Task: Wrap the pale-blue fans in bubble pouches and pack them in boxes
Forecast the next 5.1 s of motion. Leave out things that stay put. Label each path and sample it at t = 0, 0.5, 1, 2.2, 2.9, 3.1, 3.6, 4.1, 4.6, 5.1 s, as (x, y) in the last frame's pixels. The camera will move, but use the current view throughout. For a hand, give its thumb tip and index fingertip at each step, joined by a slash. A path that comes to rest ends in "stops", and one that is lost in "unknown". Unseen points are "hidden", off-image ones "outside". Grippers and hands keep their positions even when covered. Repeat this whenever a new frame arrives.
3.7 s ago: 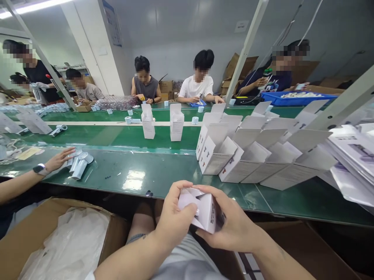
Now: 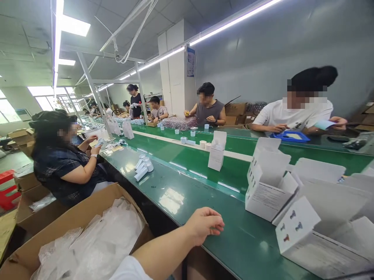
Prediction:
white product box: hidden (312, 254) (214, 252) (206, 264) (232, 248) outside outside outside outside (257, 270)
left hand: (227, 221)/(219, 219) outside/(292, 243) (207, 227)/(196, 199) (178, 218)/(189, 194) (204, 252)/(211, 242) (220, 245)/(234, 230) (258, 258)/(259, 243) outside/(272, 256) (252, 257)/(255, 241) (245, 254)/(273, 272)

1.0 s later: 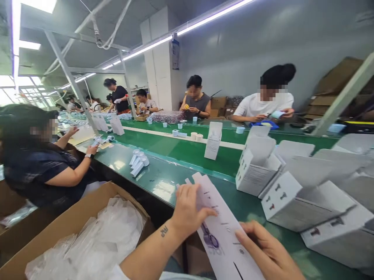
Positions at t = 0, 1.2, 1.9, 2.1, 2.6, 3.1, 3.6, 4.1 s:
white product box: (225, 229) (220, 241) (243, 223) (277, 252) (284, 276) (289, 266) (293, 268) (266, 237)
left hand: (216, 209)/(201, 185) (194, 205)/(198, 181) (217, 231)/(219, 222) (233, 222)/(239, 208) (268, 227)/(264, 215) (294, 255)/(278, 223) (267, 227)/(262, 213) (257, 226)/(278, 236)
right hand: (236, 233)/(234, 240) (232, 260)/(208, 207) (250, 235)/(242, 215) (280, 259)/(271, 231) outside/(260, 229) (275, 269)/(300, 234) outside/(313, 240) outside

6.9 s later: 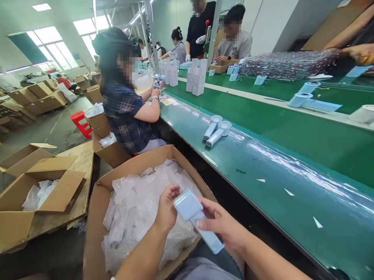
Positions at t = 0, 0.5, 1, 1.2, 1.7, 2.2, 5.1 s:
pale-blue handheld fan: (198, 219) (247, 214) (272, 219) (241, 265) (239, 252) (246, 252) hidden
bubble-wrap pouch: (175, 191) (198, 201) (180, 190) (189, 193) (193, 197) (204, 195) hidden
left hand: (183, 196)/(177, 189) (181, 195)/(191, 200) (182, 192)/(175, 196) (205, 206)/(204, 211) (210, 212)/(209, 219) (207, 225)/(210, 227) (156, 187)/(150, 189)
right hand: (199, 225)/(191, 209) (255, 214)/(237, 207) (270, 221)/(252, 205) (259, 274)/(224, 213) (234, 246)/(222, 226) (241, 235)/(239, 228) unknown

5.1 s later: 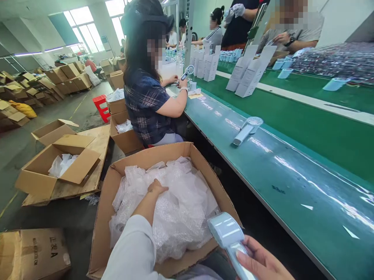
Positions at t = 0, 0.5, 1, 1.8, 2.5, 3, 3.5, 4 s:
pale-blue handheld fan: hidden hidden (247, 267) outside outside (322, 265) outside hidden
bubble-wrap pouch: hidden hidden (237, 236) (266, 268) hidden hidden hidden hidden
left hand: (168, 182)/(161, 182) (196, 216)/(193, 209) (219, 227)/(216, 226) outside unknown

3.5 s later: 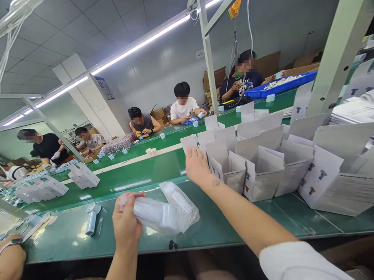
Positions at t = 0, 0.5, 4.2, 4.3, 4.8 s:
white product box: (196, 152) (196, 160) hidden hidden hidden
pale-blue handheld fan: (153, 213) (169, 161) hidden hidden hidden
pale-blue handheld fan: (92, 219) (92, 219) outside outside outside
bubble-wrap pouch: (152, 213) (169, 161) hidden hidden hidden
left hand: (134, 193)/(132, 195) (144, 148)/(142, 150) outside outside outside
right hand: (191, 164)/(186, 149) (182, 185)/(176, 180) outside outside outside

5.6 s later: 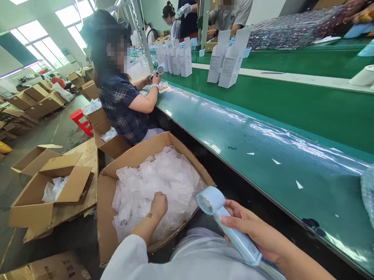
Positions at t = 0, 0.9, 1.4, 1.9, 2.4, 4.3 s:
pale-blue handheld fan: (227, 223) (223, 235) (240, 230) (236, 229) (245, 244) hidden
bubble-wrap pouch: (171, 194) (199, 191) (207, 188) (213, 191) (220, 210) hidden
left hand: (169, 200)/(170, 201) (204, 188)/(202, 193) (207, 207)/(221, 205) (212, 211)/(221, 212) (226, 234)/(237, 234) (249, 201)/(240, 193)
right hand: (220, 215)/(216, 205) (221, 246)/(214, 209) (235, 226)/(219, 197) (227, 222)/(229, 209) (236, 218)/(239, 219) (246, 183)/(251, 164)

